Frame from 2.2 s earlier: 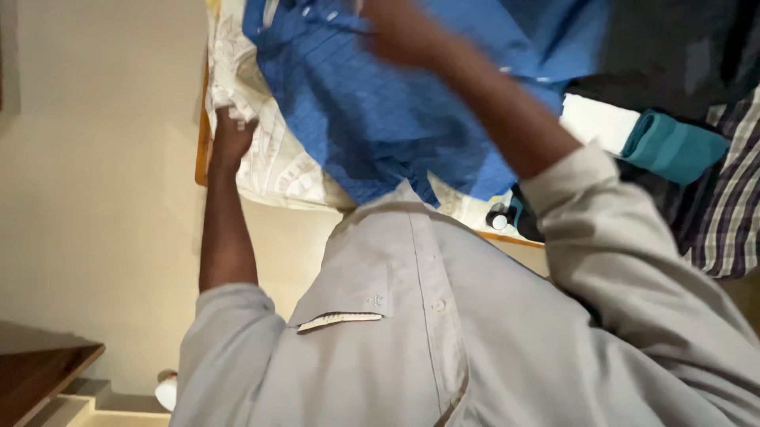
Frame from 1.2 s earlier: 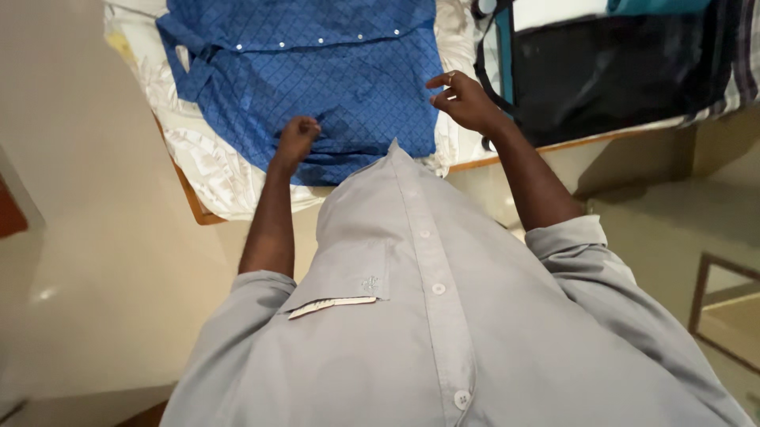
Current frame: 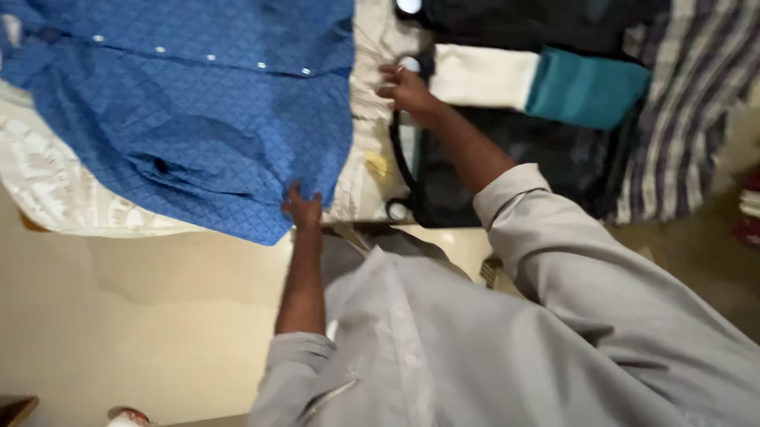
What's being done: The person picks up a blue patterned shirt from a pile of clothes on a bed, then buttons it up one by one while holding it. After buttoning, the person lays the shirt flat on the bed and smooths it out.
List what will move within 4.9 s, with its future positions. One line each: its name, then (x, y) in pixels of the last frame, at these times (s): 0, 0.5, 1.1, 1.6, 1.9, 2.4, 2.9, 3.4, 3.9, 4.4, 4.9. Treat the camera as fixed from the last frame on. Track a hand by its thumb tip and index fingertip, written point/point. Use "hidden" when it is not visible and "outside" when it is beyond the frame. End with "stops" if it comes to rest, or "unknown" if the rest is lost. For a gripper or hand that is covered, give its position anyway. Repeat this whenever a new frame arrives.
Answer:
blue patterned shirt: (202, 77) (201, 77) (242, 76) (237, 87) stops
left hand: (322, 183)/(292, 168) (320, 200)/(303, 187) (358, 208)/(360, 197) (306, 218)/(303, 210) (246, 249)/(246, 245) (210, 246)/(210, 239) (168, 234)/(170, 228) (189, 233)/(188, 225) (188, 245)/(179, 236) (108, 215)/(105, 202) (113, 203)/(112, 186)
right hand: (376, 89)/(379, 69) (340, 31)/(337, 13) (408, 5)/outside (337, 166)/(326, 139) (370, 129)/(364, 106) (351, 173)/(346, 155) (298, 187)/(301, 163) (330, 186)/(328, 165) (326, 190)/(323, 174) (257, 202)/(257, 186) (300, 215)/(302, 203)

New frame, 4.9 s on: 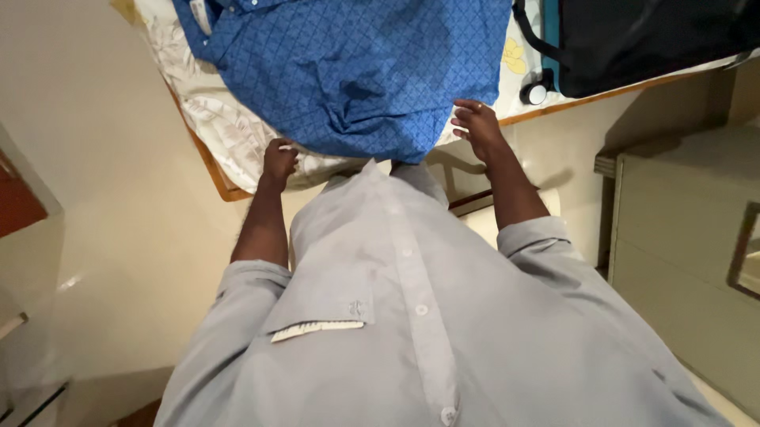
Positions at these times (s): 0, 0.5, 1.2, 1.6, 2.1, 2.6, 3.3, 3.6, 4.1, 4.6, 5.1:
blue patterned shirt: (362, 42) (352, 37) (357, 26) (361, 23) (360, 12) (360, 18) (360, 18) (355, 19) (351, 21) (343, 12) (351, 10)
left hand: (301, 146)/(294, 133) (312, 143)/(300, 128) (300, 146)/(293, 138) (296, 148)/(291, 141) (249, 44)/(231, 31) (323, 123)/(317, 114) (331, 120)/(326, 111) (342, 116)/(333, 105) (331, 118)/(325, 115) (236, 102)/(244, 88) (261, 84)/(266, 66)
right hand: (459, 112)/(454, 103) (474, 91)/(480, 79) (494, 86)/(493, 82) (509, 71)/(508, 60) outside (442, 86)/(436, 81) (413, 96)/(410, 82) (414, 102)/(420, 75) (366, 109)/(373, 112) (314, 130)/(316, 123) (385, 76)/(372, 29)

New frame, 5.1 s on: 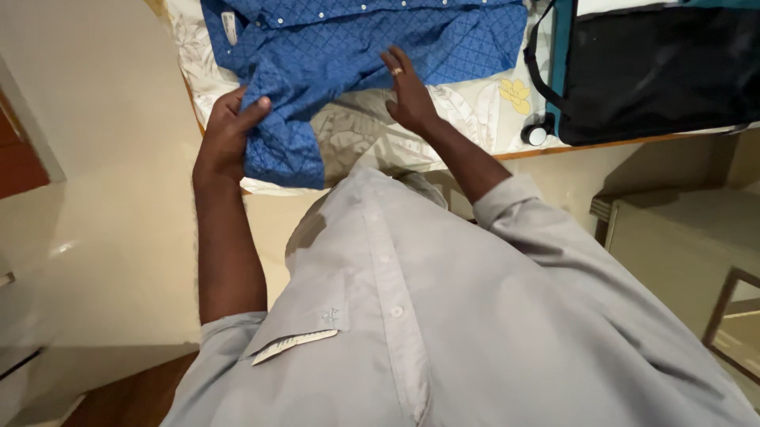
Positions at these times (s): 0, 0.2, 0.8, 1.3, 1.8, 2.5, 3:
blue patterned shirt: (362, 43) (367, 45) (387, 42) (392, 6) (403, 33) (401, 74) (401, 108)
left hand: (266, 102)/(274, 84) (272, 123)/(276, 103) (183, 122)/(197, 106) (94, 74)/(116, 57) (135, 122)/(141, 97) (331, 255)/(321, 249) (315, 202)/(310, 194)
right hand: (391, 102)/(383, 58) (384, 105)/(374, 83) (507, 85)/(504, 77) (577, 31)/(579, 32) (584, 51)/(583, 47) (502, 133)/(502, 124) (375, 178)/(374, 167)

